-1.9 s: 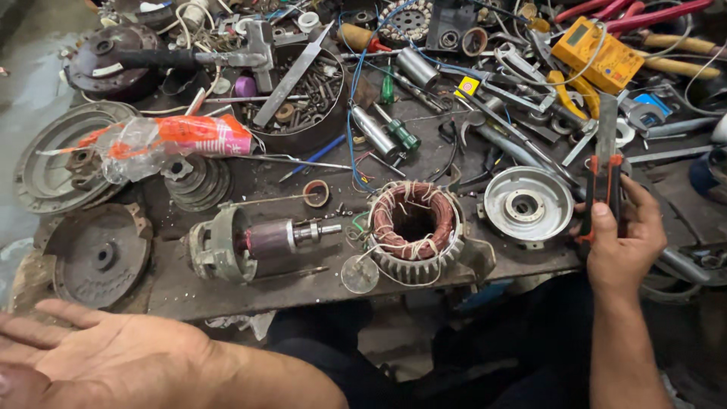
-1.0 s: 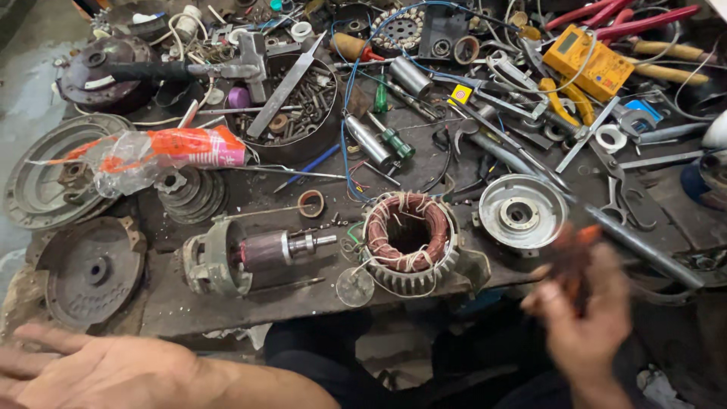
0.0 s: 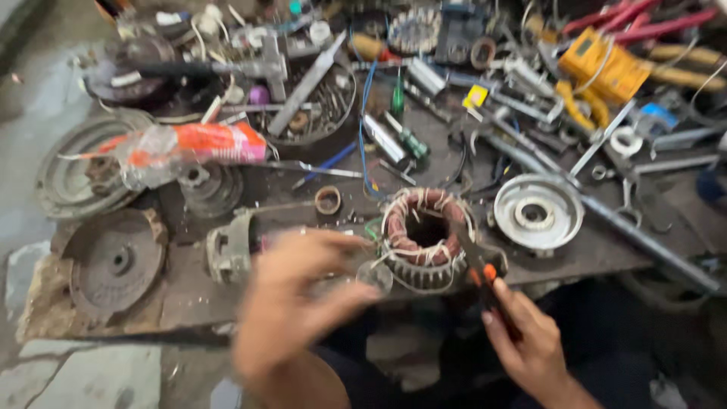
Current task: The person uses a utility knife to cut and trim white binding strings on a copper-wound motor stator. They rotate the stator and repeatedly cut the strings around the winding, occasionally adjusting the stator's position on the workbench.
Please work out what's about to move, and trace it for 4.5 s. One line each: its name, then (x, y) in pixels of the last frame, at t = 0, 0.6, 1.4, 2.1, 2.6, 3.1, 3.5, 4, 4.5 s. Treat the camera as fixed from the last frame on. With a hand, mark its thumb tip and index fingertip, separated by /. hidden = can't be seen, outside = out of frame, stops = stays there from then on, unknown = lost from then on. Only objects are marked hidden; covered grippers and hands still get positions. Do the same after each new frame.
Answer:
left hand: (345, 284)/(336, 268) (442, 257)/(430, 255) (305, 291)/(266, 255) (443, 261)/(435, 239) (444, 254)/(433, 244) (439, 262)/(434, 243) (430, 270)/(428, 216) (448, 275)/(426, 229) (445, 272)/(426, 223)

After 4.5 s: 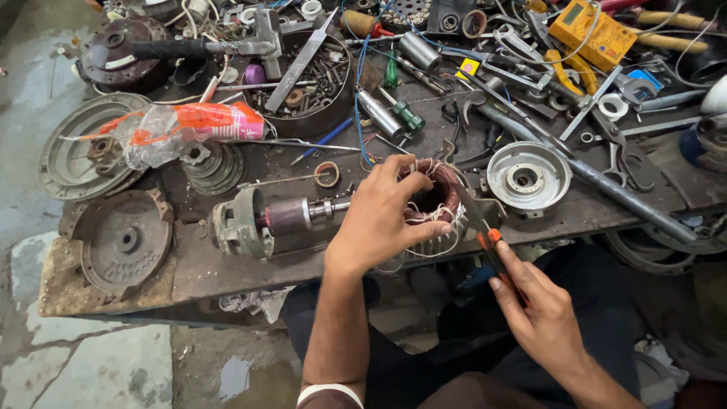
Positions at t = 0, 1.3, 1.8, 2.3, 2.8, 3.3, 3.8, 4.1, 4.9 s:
black and orange utility knife: (491, 243) (482, 246) (486, 247) (485, 244) (485, 249) (493, 251) (500, 245) (478, 249) (612, 188)
left hand: (446, 233)/(427, 186) (260, 215)/(187, 179) (290, 384)/(210, 408) (242, 398)/(187, 316) (401, 244)/(367, 177) (436, 242)/(435, 178) (443, 233)/(422, 188) (442, 235)/(426, 197) (448, 212)/(444, 203)
right hand: (496, 283)/(505, 240) (482, 284)/(490, 242) (483, 281)/(492, 242) (483, 280)/(493, 240) (483, 283)/(493, 244) (496, 284)/(510, 246) (497, 277)/(511, 242) (482, 285)/(487, 247) (576, 218)/(634, 193)

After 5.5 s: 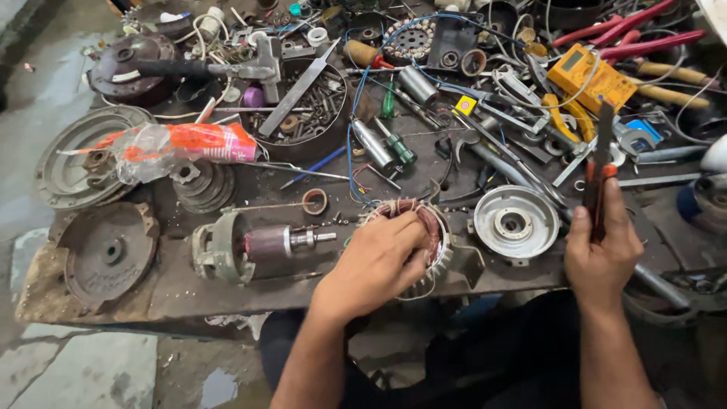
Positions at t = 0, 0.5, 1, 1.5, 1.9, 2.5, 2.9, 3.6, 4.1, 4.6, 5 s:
black and orange utility knife: (600, 176) (595, 159) (594, 161) (582, 160) (576, 164) (573, 171) (584, 174) (494, 298) (506, 294) (571, 188) (582, 199)
copper-wound motor stator: (407, 243) (412, 235) (408, 233) (406, 233) (404, 245) (398, 252) (400, 259) (402, 260) (408, 248) (410, 254) (411, 258)
left hand: (425, 255)/(421, 245) (424, 258)/(434, 229) (422, 261)/(419, 248) (415, 258)/(420, 241) (425, 264)/(413, 255) (410, 273)/(398, 265) (399, 283)/(396, 272) (400, 263)/(392, 254) (431, 259)/(426, 247) (431, 270)/(421, 261) (392, 232)/(382, 230)
right hand: (581, 207)/(612, 178) (583, 192)/(611, 158) (579, 199)/(608, 170) (569, 195)/(598, 166) (566, 199)/(591, 160) (563, 209)/(587, 169) (571, 209)/(597, 172) (496, 338)/(512, 299) (503, 329)/(520, 290) (578, 218)/(582, 191) (477, 280)/(479, 268)

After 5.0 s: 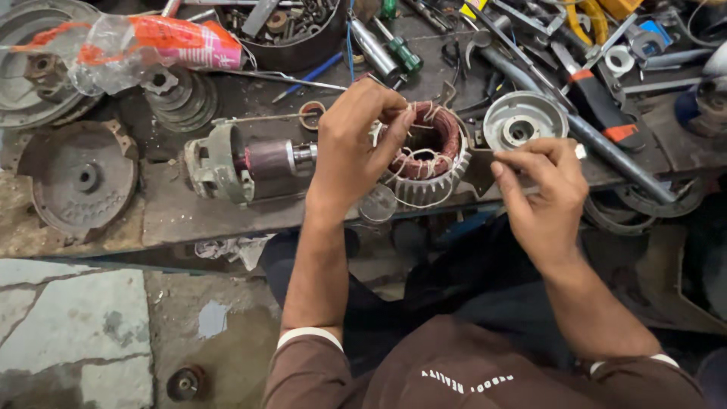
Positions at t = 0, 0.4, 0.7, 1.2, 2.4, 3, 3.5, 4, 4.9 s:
left hand: (411, 111)/(401, 108) (416, 117)/(404, 108) (422, 124)/(408, 100) (232, 81)/(209, 50) (444, 155)/(407, 158) (435, 174)/(434, 158) (435, 175)/(433, 159) (398, 130)/(394, 109) (436, 165)/(435, 143)
right hand: (492, 172)/(496, 157) (457, 167)/(457, 152) (450, 159)/(454, 151) (448, 173)/(453, 166) (446, 183)/(455, 170) (449, 175)/(456, 163) (441, 187)/(450, 171) (436, 186)/(450, 170) (448, 173)/(456, 163)

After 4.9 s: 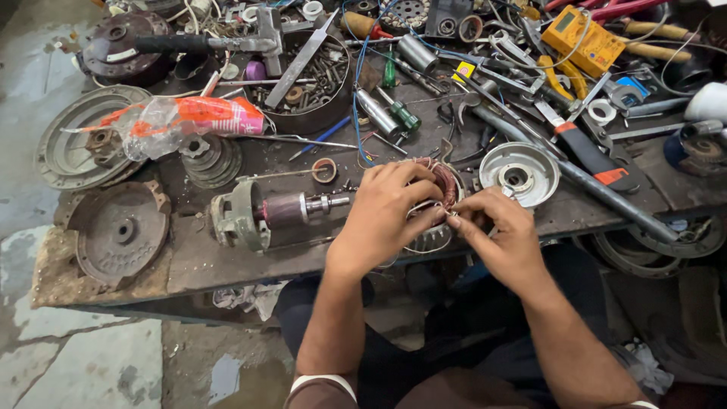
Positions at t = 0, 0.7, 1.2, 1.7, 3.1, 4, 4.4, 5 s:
left hand: (440, 214)/(438, 195) (238, 144)/(202, 132) (428, 238)/(403, 162) (424, 234)/(411, 160) (450, 199)/(441, 191) (443, 184)/(431, 191) (446, 187)/(434, 188) (438, 225)/(444, 206)

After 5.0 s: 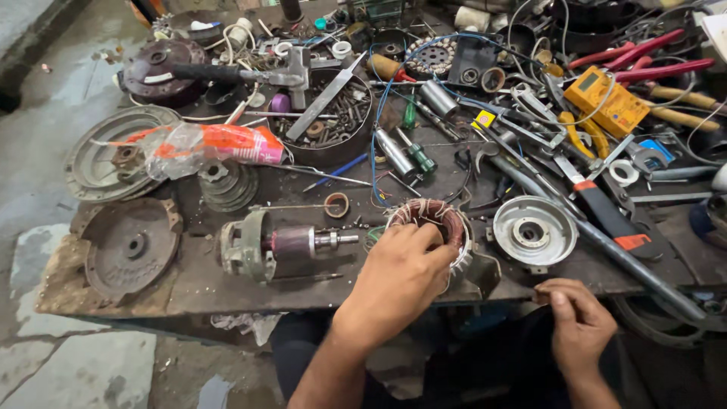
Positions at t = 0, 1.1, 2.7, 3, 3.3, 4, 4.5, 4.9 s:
copper-wound motor stator: (428, 240) (435, 234) (406, 243) (415, 238) (411, 236) (424, 237) stops
left hand: (446, 269)/(454, 251) (482, 255)/(461, 235) (437, 257)/(431, 240) (434, 259)/(438, 241) (427, 262)/(434, 235) (374, 215)/(367, 160) (290, 178)/(307, 136) (312, 187)/(311, 137)
right hand: (554, 289)/(545, 287) (574, 277)/(562, 286) unknown

